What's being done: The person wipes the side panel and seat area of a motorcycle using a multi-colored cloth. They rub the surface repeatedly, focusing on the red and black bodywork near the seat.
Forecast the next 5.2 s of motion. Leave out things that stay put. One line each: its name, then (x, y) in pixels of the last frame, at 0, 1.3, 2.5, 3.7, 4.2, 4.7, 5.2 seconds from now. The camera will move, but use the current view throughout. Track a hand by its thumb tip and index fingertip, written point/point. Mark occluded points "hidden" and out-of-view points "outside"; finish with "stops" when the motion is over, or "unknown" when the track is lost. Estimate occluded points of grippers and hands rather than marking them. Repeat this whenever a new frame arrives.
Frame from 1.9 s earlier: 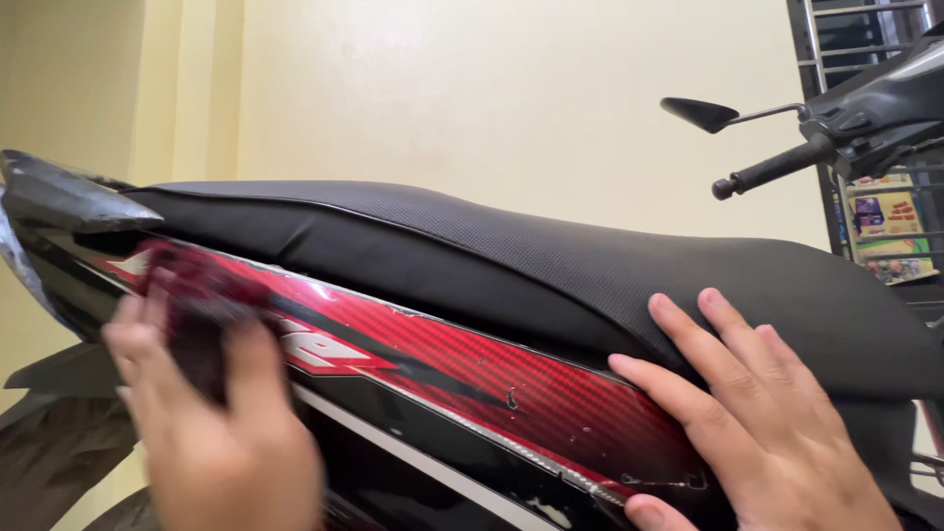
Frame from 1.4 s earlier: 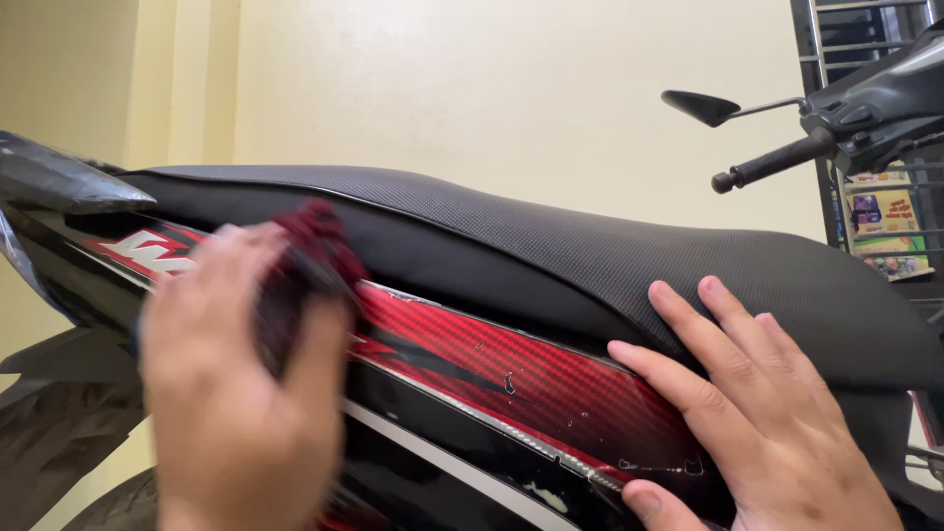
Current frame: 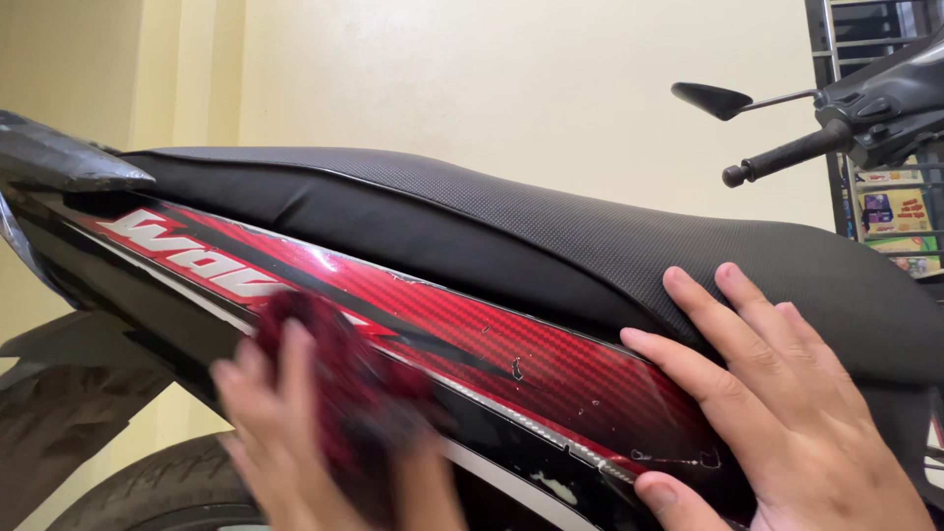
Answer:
multi-colored cloth: (351, 386) (404, 300) (327, 346) (338, 284) (342, 300) (349, 322) (283, 367)
left hand: (359, 399)/(290, 348) (475, 319)/(429, 246) (398, 375)/(287, 300) (423, 320)/(351, 235) (412, 313)/(329, 239) (439, 371)/(334, 268) (323, 359)/(246, 332)

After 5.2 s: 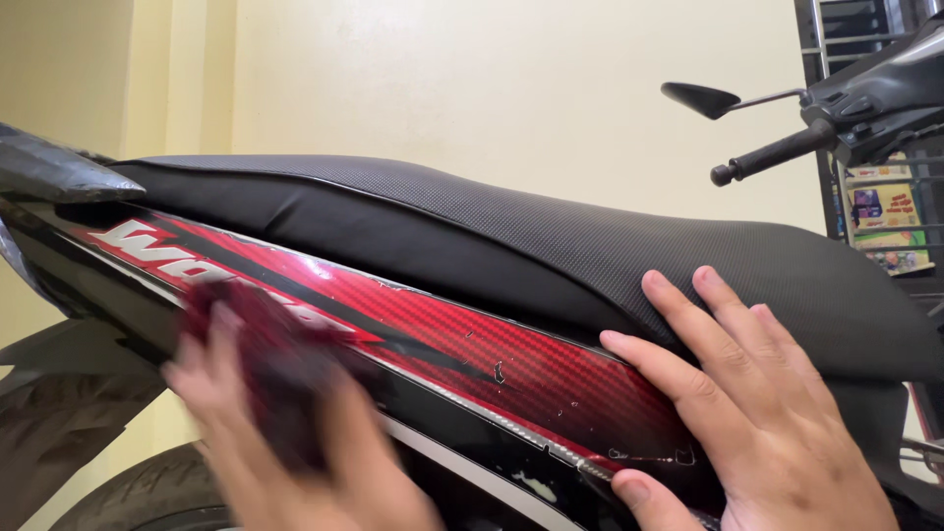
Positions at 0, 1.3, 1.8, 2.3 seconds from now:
multi-colored cloth: (268, 369) (321, 302) (380, 341) (399, 358)
left hand: (308, 360)/(232, 334) (352, 361)/(336, 263) (424, 383)/(411, 293) (426, 402)/(408, 308)
right hand: (627, 470)/(618, 334) (641, 472)/(625, 342) (643, 461)/(627, 348) (643, 458)/(636, 355)

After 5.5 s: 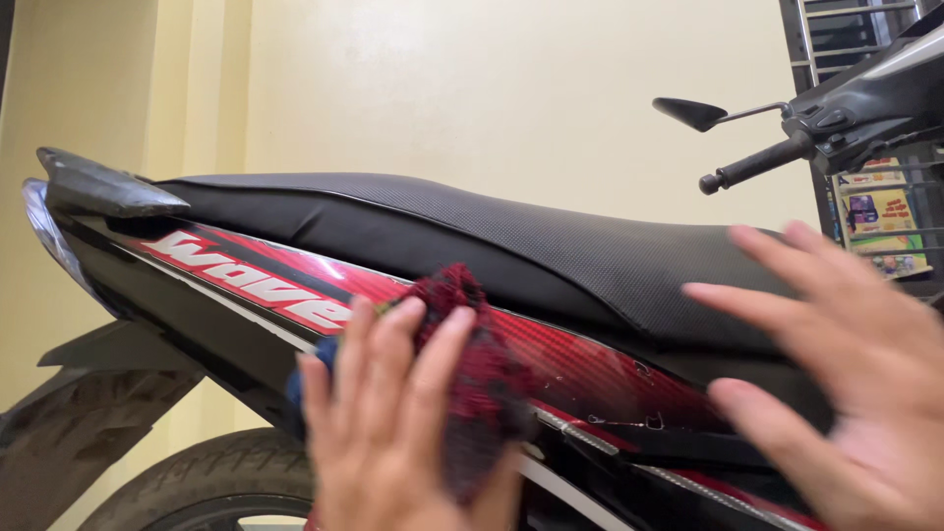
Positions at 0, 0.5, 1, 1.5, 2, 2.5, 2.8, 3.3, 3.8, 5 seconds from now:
multi-colored cloth: (450, 369) (477, 376) (409, 363) (417, 372) (430, 332) (367, 386) (241, 289) (272, 275) (285, 263) (428, 320)
left hand: (517, 424)/(456, 312) (535, 440)/(506, 318) (469, 401)/(403, 303) (472, 428)/(414, 319) (492, 386)/(467, 285) (432, 393)/(322, 324) (290, 308)/(230, 257) (315, 293)/(272, 247) (336, 281)/(305, 237) (481, 364)/(467, 278)
right hand: (711, 389)/(679, 292) (691, 410)/(662, 307) (690, 410)/(660, 306) (679, 408)/(652, 306) (673, 410)/(648, 308) (665, 407)/(643, 306) (668, 412)/(647, 303) (669, 405)/(645, 301) (668, 405)/(643, 299) (661, 405)/(641, 304)

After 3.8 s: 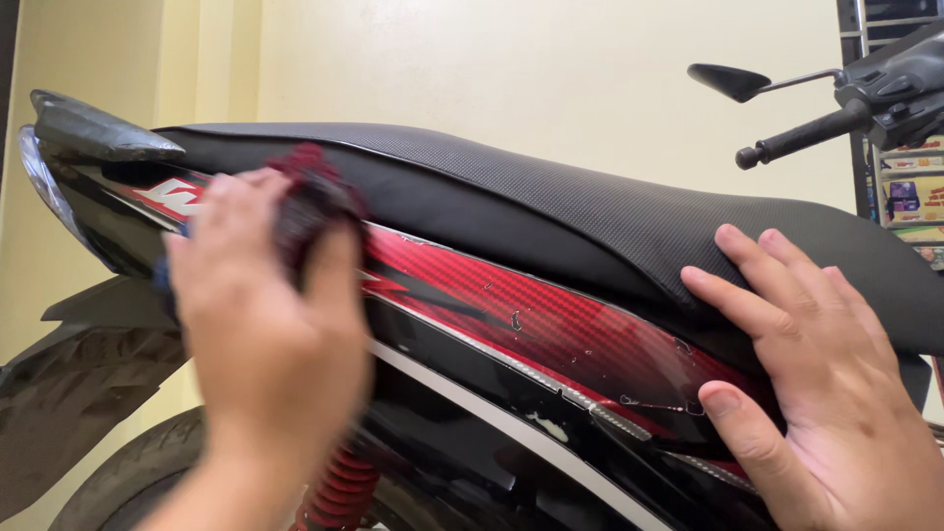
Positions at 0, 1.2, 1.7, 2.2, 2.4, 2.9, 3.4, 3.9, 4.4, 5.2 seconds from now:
multi-colored cloth: (298, 218) (455, 287) (441, 327) (468, 348) (289, 220) (290, 223) (329, 224) (297, 208) (336, 215) (488, 320)
left hand: (353, 241)/(320, 192) (512, 338)/(500, 243) (499, 374)/(439, 265) (525, 405)/(475, 291) (334, 249)/(295, 204) (339, 250)/(297, 201) (375, 260)/(348, 204) (337, 238)/(325, 199) (375, 251)/(362, 201) (539, 365)/(530, 269)

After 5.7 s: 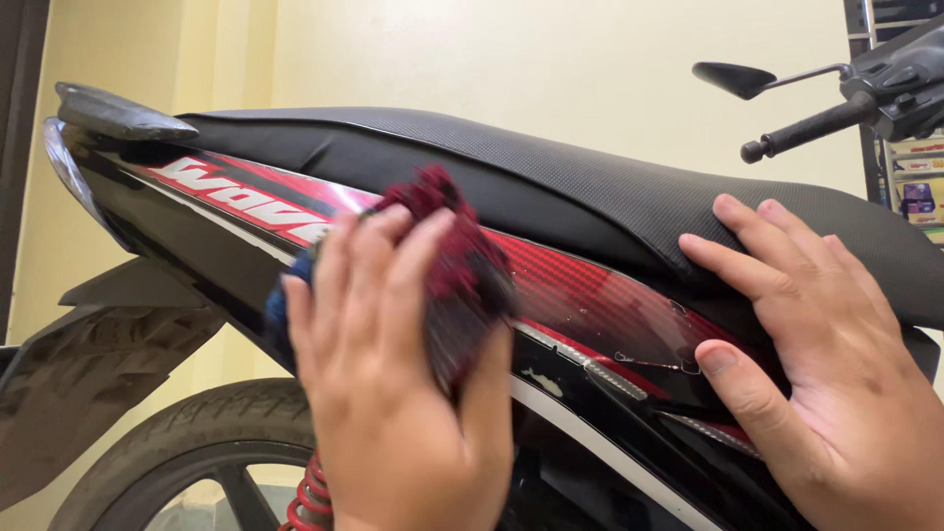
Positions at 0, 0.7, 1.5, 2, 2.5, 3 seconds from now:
multi-colored cloth: (428, 273) (310, 224) (419, 242) (397, 219) (376, 215) (299, 249)
left hand: (484, 307)/(435, 212) (356, 235)/(292, 187) (466, 281)/(447, 196) (447, 249)/(437, 195) (428, 259)/(407, 185) (363, 272)/(276, 210)

